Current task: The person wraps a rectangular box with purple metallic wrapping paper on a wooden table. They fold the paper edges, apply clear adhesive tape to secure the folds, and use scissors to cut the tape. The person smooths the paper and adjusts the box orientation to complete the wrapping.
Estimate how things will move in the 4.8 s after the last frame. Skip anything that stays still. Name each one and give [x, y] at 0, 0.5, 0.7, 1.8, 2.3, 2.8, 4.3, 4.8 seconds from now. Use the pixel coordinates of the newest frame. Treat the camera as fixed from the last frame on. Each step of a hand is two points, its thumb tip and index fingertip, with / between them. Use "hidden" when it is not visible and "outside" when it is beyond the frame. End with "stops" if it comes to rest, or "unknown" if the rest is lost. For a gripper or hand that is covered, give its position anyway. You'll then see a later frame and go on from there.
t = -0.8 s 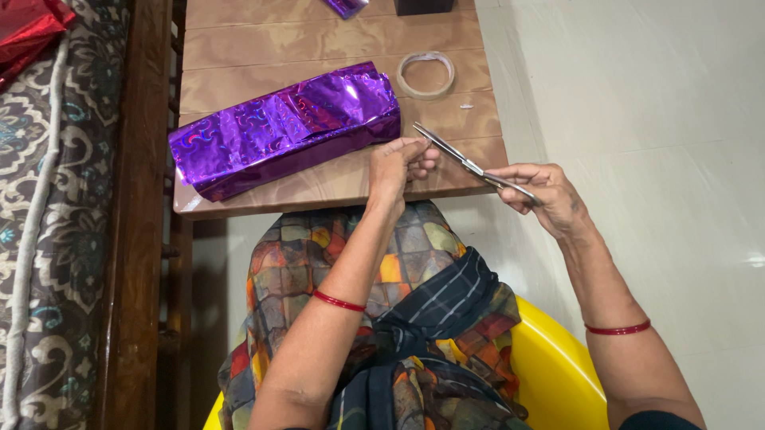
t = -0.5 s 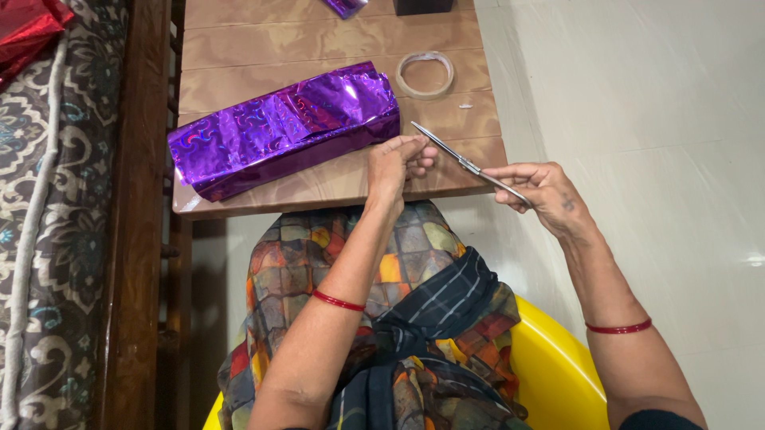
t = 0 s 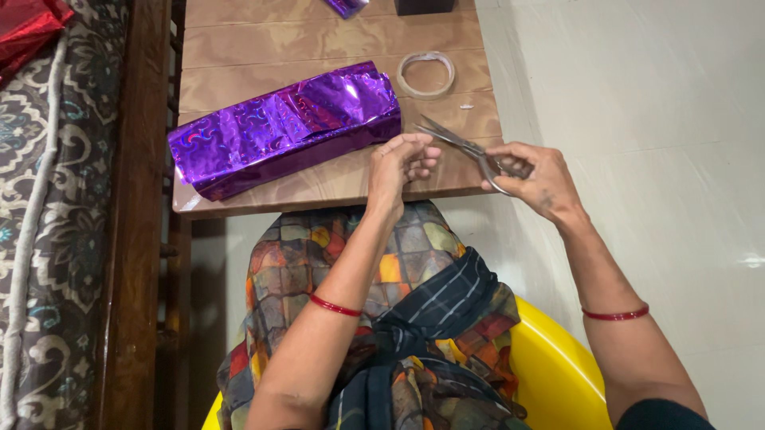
box wrapped in purple metallic paper: [287, 129] [287, 129] [287, 129] [287, 129] [287, 129] [287, 129] [275, 99] [276, 99]
metal scissors: [477, 153] [447, 134] [419, 125] stops
small piece of clear tape: [432, 139] [426, 143] [417, 147] [343, 126] [304, 94] [291, 81] [287, 76] [295, 94]
left hand: [416, 143]/[429, 138] [409, 155]/[420, 144] [410, 162]/[418, 149] [344, 145]/[350, 126] [300, 111]/[312, 93] [276, 100]/[269, 65] [256, 111]/[280, 96] [257, 111]/[277, 99]
right hand: [487, 184]/[486, 156] [452, 152]/[451, 134] [418, 154]/[418, 138] [346, 123]/[345, 118] [306, 91]/[304, 86] [302, 72]/[300, 68] [295, 68]/[276, 56] [294, 83]/[293, 88]

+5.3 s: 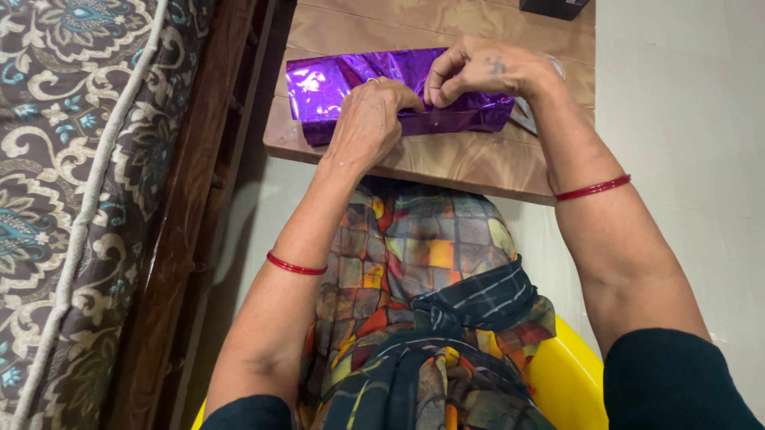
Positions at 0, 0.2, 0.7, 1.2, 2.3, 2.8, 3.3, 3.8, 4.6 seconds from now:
left hand: [393, 111]/[416, 102] [394, 110]/[417, 101] [392, 112]/[418, 102] [397, 113]/[421, 107] [410, 134]/[424, 120] [410, 137]/[418, 129] [346, 135]/[370, 119] [393, 171]/[383, 144] [392, 165]/[369, 135]
right hand: [442, 105]/[432, 104] [443, 109]/[435, 106] [434, 105]/[431, 101] [433, 107]/[432, 96] [430, 111]/[418, 73] [438, 85]/[429, 65] [481, 60]/[474, 31] [411, 57]/[414, 38] [415, 91]/[413, 57]

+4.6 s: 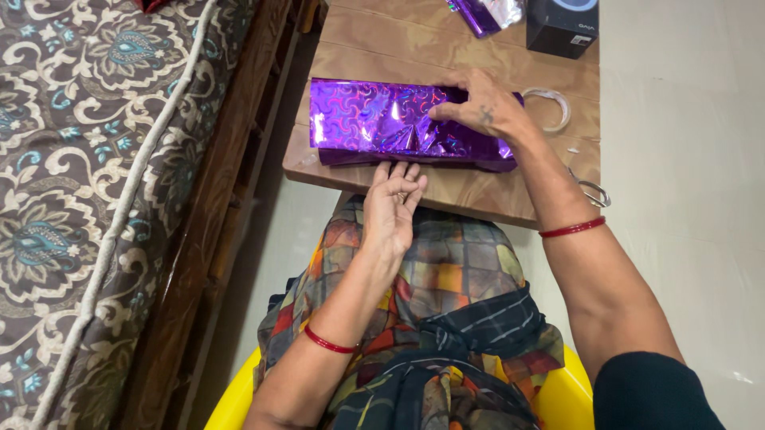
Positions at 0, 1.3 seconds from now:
box wrapped in purple metallic paper: [412, 122] [469, 60]
left hand: [410, 185]/[388, 157] [401, 115]/[418, 41]
right hand: [434, 117]/[432, 87] [464, 140]/[485, 81]

